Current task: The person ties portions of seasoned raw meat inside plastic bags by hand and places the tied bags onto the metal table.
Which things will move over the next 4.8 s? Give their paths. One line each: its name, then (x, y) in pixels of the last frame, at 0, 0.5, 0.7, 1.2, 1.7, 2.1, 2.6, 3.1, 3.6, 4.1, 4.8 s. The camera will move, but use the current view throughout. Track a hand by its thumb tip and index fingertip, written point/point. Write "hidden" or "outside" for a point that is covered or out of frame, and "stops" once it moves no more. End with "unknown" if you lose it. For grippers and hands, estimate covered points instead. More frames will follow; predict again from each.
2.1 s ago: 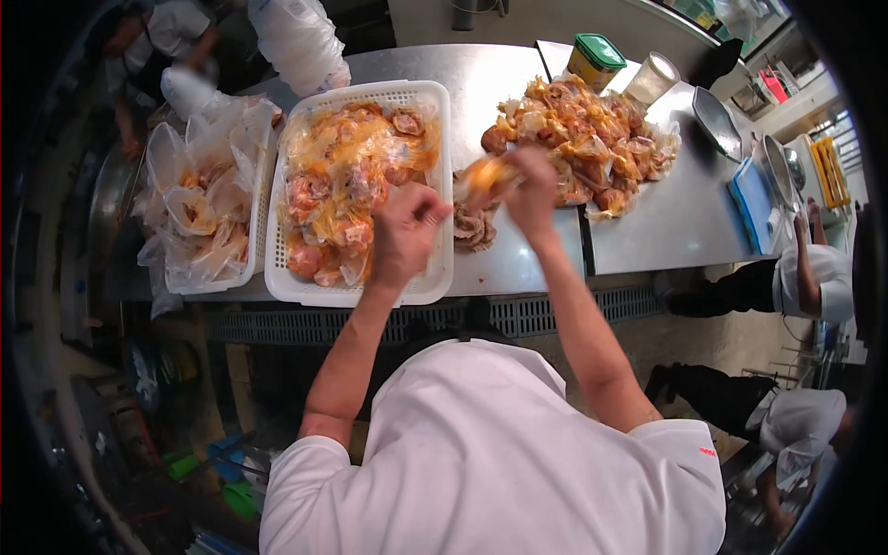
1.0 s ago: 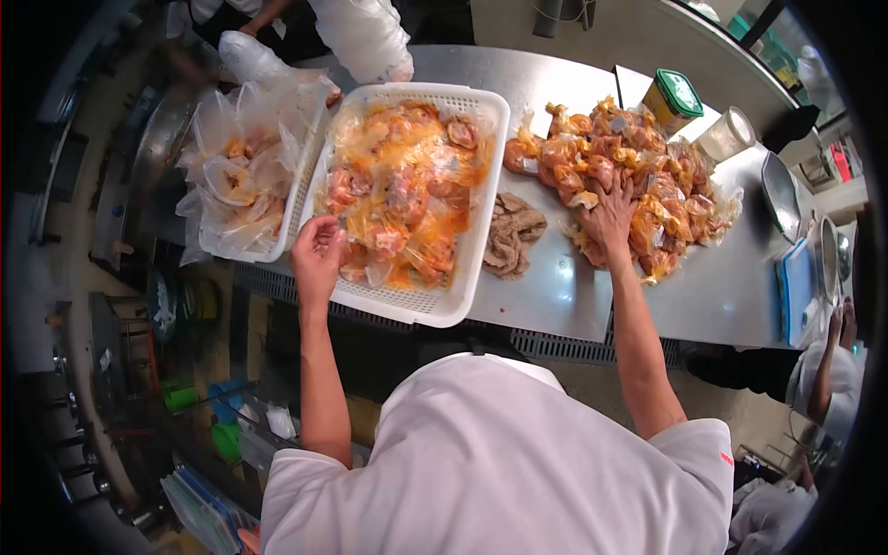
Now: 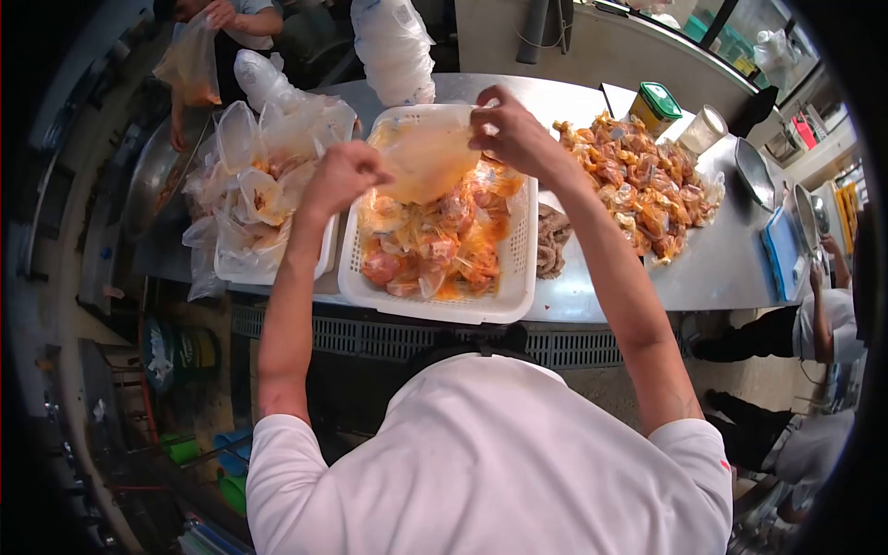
plastic bag of seasoned meat: (423, 164) (459, 160) (470, 183) (478, 202) (493, 206) (505, 211) (546, 222) hidden hidden hidden hidden
plastic bag of seasoned meat: hidden hidden hidden hidden hidden hidden hidden (392, 223) (434, 218) (466, 232) (516, 190)
left hand: (389, 174)/(368, 169) (473, 119)/(443, 131) (453, 124)/(438, 127) (441, 213)/(453, 189) (471, 178)/(469, 159) (493, 197)/(485, 177) (550, 217)/(549, 209) (370, 209)/(365, 200) (416, 186)/(411, 176) (437, 232)/(435, 222) (493, 204)/(483, 185)
right hand: (475, 142)/(476, 132) (430, 184)/(505, 123) (458, 196)/(457, 173) (485, 208)/(485, 190) (488, 178)/(485, 188) (503, 201)/(494, 189) (540, 224)/(548, 217) (614, 175)/(624, 159) (440, 188)/(434, 157) (481, 179)/(486, 168) (545, 141)/(548, 144)

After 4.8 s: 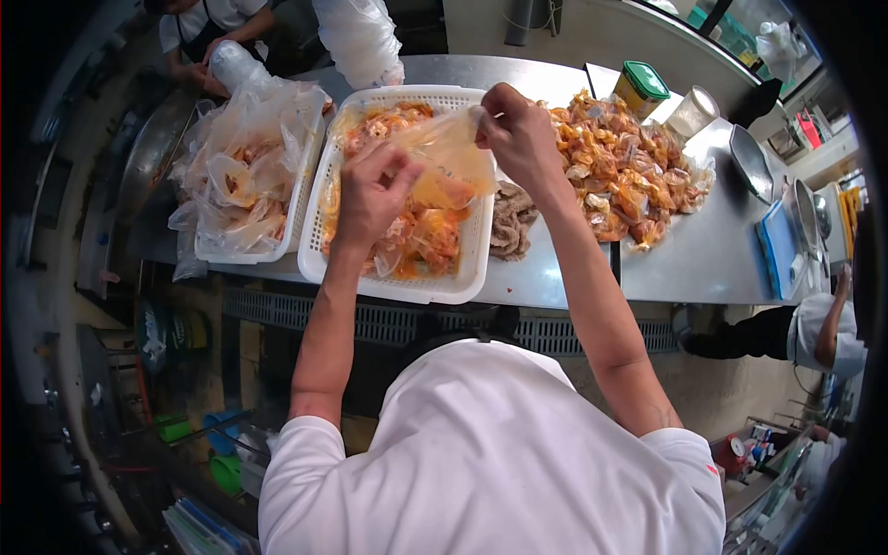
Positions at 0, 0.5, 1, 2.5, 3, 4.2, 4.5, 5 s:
plastic bag of seasoned meat: (447, 164) (443, 175) (433, 207) (508, 211) hidden hidden hidden hidden
plastic bag of seasoned meat: hidden hidden hidden hidden (352, 199) (405, 183) (409, 162) (392, 172)
left hand: (423, 180)/(412, 160) (429, 123)/(416, 110) (392, 216)/(404, 189) (521, 211)/(514, 207) (371, 212)/(356, 201) (395, 148)/(372, 159) (418, 117)/(380, 132) (328, 101)/(312, 114)
right hand: (477, 112)/(483, 115) (433, 203)/(429, 186) (436, 213)/(426, 195) (489, 199)/(496, 187) (503, 171)/(511, 143) (383, 129)/(390, 117) (407, 213)/(392, 163) (392, 174)/(394, 190)

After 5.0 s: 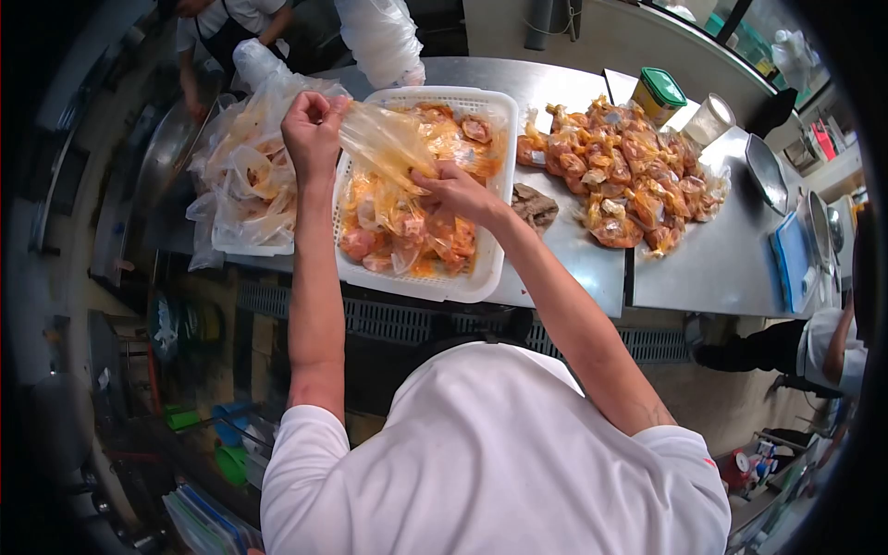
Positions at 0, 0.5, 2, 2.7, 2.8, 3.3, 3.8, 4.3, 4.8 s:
plastic bag of seasoned meat: (412, 169) (436, 189) (433, 201) hidden hidden hidden hidden hidden hidden
plastic bag of seasoned meat: hidden hidden hidden (386, 200) (374, 200) (374, 207) (380, 174) (380, 188) (379, 190)
left hand: (351, 98)/(335, 111) (391, 207)/(400, 188) (420, 195)/(411, 196) (377, 196)/(371, 201) (360, 191)/(357, 193) (347, 203)/(320, 205) (389, 146)/(365, 161) (348, 166)/(334, 137) (376, 213)/(380, 206)
right hand: (411, 172)/(413, 188) (441, 188)/(441, 170) (423, 196)/(425, 183) (406, 186)/(380, 166) (396, 186)/(367, 167) (400, 180)/(404, 167) (383, 173)/(403, 92) (386, 184)/(389, 196) (376, 185)/(378, 171)

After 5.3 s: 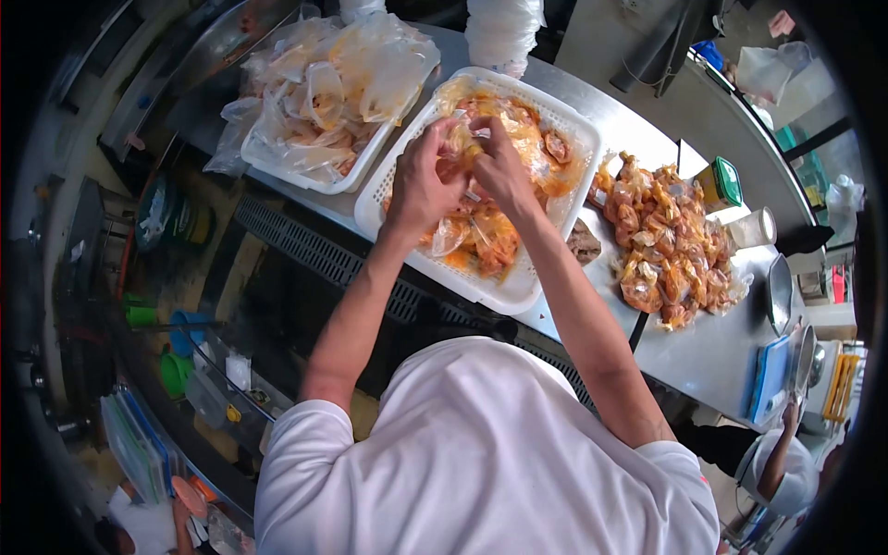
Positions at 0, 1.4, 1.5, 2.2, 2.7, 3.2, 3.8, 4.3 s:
plastic bag of seasoned meat: hidden (474, 140) (479, 136) (504, 107) (537, 140) (513, 182) (499, 162) (512, 157)
left hand: (469, 165)/(458, 125) (466, 164)/(458, 157) (466, 159)/(460, 153) (480, 73)/(460, 73) (566, 99)/(562, 96) (523, 150)/(534, 137) (485, 141)/(498, 140) (512, 163)/(511, 131)
right hand: (471, 153)/(464, 143) (548, 187)/(559, 160) (528, 174)/(533, 145) (561, 83)/(559, 77) (515, 124)/(540, 96) (502, 168)/(501, 165) (506, 140)/(498, 141) (516, 161)/(511, 147)

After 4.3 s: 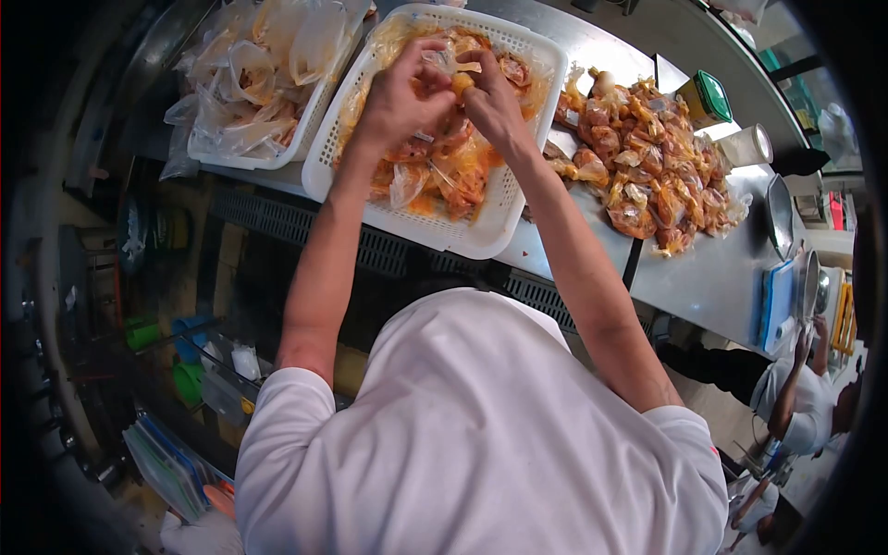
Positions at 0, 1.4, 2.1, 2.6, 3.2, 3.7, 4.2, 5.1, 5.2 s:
plastic bag of seasoned meat: hidden (452, 69) (473, 52) (500, 89) (482, 85) (479, 108) (465, 98) (484, 121) (490, 117)
left hand: (451, 92)/(444, 57) (443, 80)/(440, 45) (471, 39)/(459, 23) (493, 50)/(467, 51) (440, 32)/(440, 12) (439, 122)/(452, 114) (458, 86)/(465, 64) (476, 97)/(473, 87) (491, 117)/(489, 106)
right hand: (460, 89)/(452, 76) (511, 96)/(516, 67) (497, 17)/(500, 11) (508, 24)/(508, 15) (479, 103)/(467, 96) (475, 104)/(480, 93) (473, 86)/(470, 78) (485, 109)/(478, 110) (497, 116)/(503, 114)

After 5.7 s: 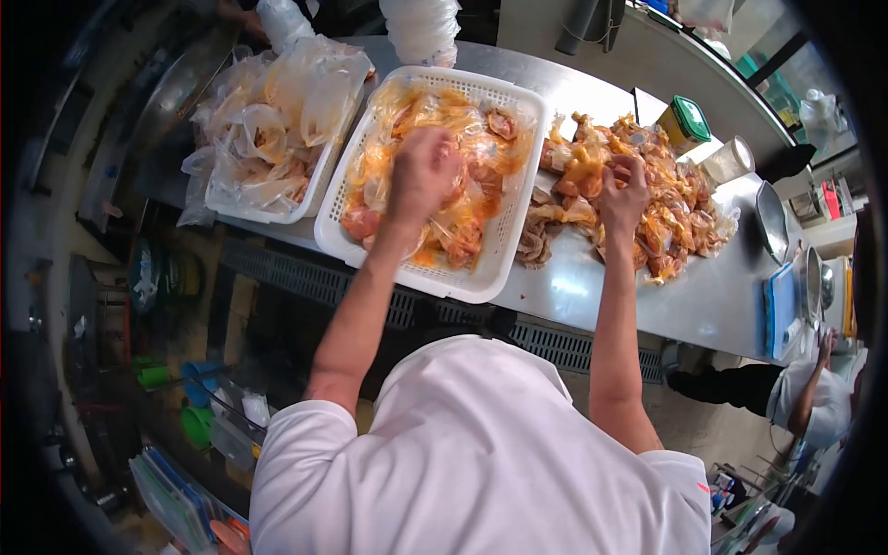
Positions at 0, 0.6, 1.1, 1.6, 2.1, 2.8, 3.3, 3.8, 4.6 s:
plastic bag of seasoned meat: hidden (433, 118) (433, 118) (460, 177) (436, 145) (434, 162) (453, 183) (464, 151) (474, 158)
left hand: (463, 156)/(452, 141) (422, 112)/(429, 105) (416, 54)/(424, 55) (445, 124)/(445, 79) (380, 86)/(346, 47) (377, 93)/(377, 107) (450, 176)/(467, 150) (485, 199)/(487, 207) (466, 142)/(463, 130)
right hand: (608, 170)/(613, 161) (479, 132)/(479, 110) (465, 112)/(468, 89) (455, 97)/(458, 72) (459, 155)/(444, 151) (421, 199)/(427, 201) (443, 190)/(447, 182) (457, 144)/(450, 131) (476, 152)/(471, 149)

